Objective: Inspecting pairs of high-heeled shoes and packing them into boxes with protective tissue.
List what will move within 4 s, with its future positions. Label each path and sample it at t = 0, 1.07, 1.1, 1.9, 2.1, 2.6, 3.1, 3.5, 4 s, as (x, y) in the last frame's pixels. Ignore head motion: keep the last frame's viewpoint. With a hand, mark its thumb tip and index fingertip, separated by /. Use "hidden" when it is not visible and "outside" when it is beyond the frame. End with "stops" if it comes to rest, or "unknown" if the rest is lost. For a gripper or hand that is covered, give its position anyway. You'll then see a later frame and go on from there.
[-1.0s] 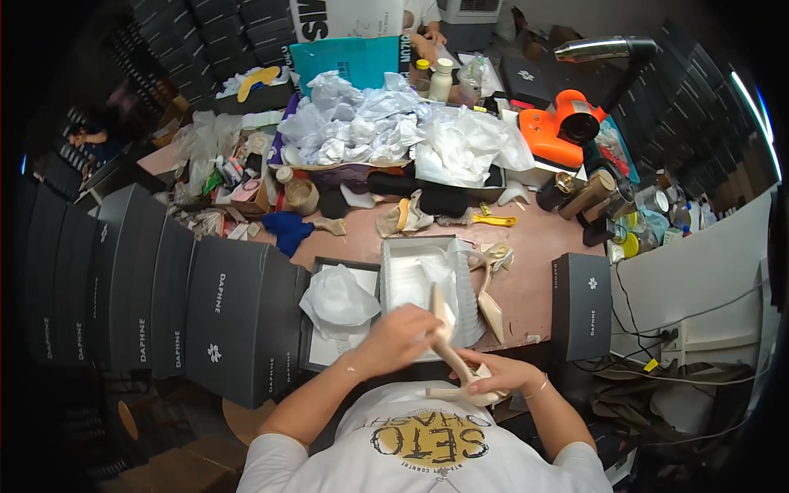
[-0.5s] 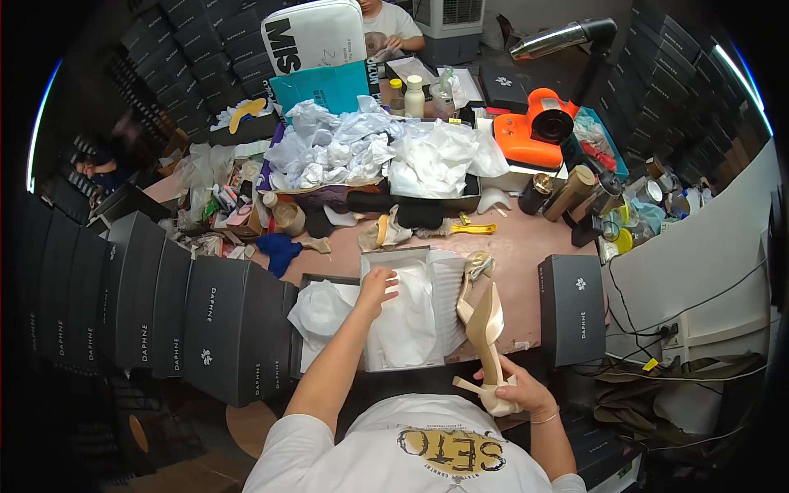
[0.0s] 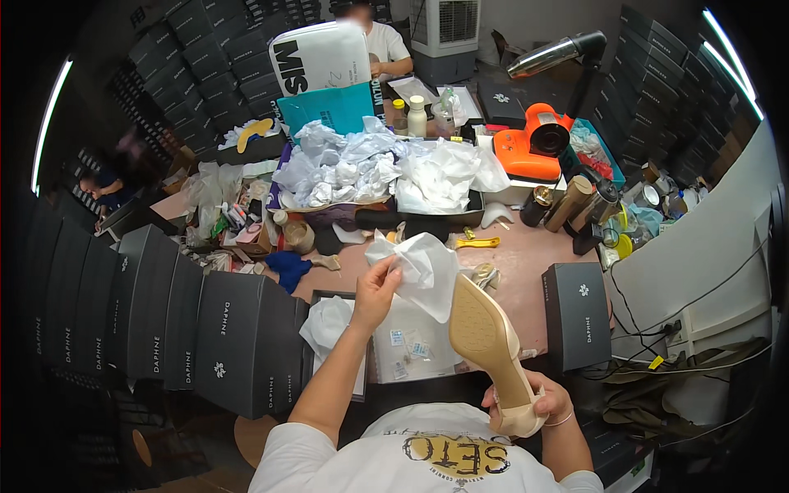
beige high-heeled shoe: (497, 357) (386, 362) (388, 339) (393, 350) (378, 338) (372, 349) (388, 347) (375, 348) (345, 328)
white translucent shoe bag: (419, 274) (367, 330) (374, 323) (383, 346) (375, 336) (379, 343) (393, 336) (375, 341) (351, 321)
left hand: (399, 269)/(403, 261) (368, 369)/(372, 354) (380, 371)/(386, 357) (378, 393)/(385, 382) (373, 382)/(383, 372) (357, 336)/(358, 332) (378, 343)/(381, 338) (359, 342)/(366, 340) (320, 343)/(344, 332)
right hand: (538, 402)/(488, 377) (390, 365)/(378, 354) (386, 362)/(380, 351) (386, 352)/(384, 331) (372, 356)/(368, 335) (410, 378)/(391, 347) (388, 349)/(393, 349) (412, 364)/(402, 326) (378, 392)/(362, 386)

